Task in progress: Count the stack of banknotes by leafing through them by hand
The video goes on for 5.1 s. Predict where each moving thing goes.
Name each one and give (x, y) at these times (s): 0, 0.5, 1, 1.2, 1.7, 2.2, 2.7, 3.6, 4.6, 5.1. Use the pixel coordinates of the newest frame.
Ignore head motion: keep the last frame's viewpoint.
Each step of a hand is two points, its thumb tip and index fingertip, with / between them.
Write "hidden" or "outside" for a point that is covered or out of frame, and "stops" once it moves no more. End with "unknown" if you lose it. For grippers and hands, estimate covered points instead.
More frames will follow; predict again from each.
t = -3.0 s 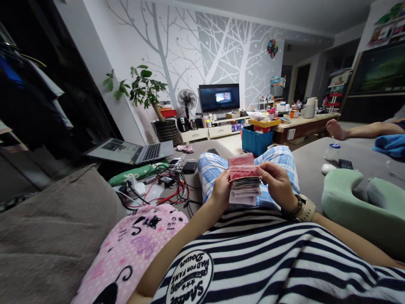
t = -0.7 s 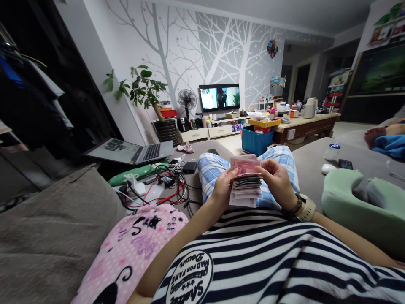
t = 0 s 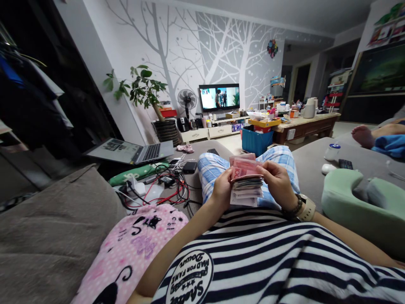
left hand: (237, 167)/(241, 168) (239, 171)/(238, 168) (236, 167)/(240, 166) (237, 166)/(239, 167) (236, 167)/(237, 167) (239, 167)/(239, 168) (244, 171)/(244, 167) (238, 168)/(240, 169) (241, 169)/(240, 168) (241, 171)/(241, 168)
right hand: (257, 167)/(263, 178) (257, 168)/(257, 174) (257, 171)/(255, 178) (257, 172)/(254, 178) (257, 172)/(255, 179) (257, 171)/(258, 179) (258, 165)/(263, 176) (259, 169)/(260, 179) (261, 169)/(262, 176) (258, 167)/(262, 175)

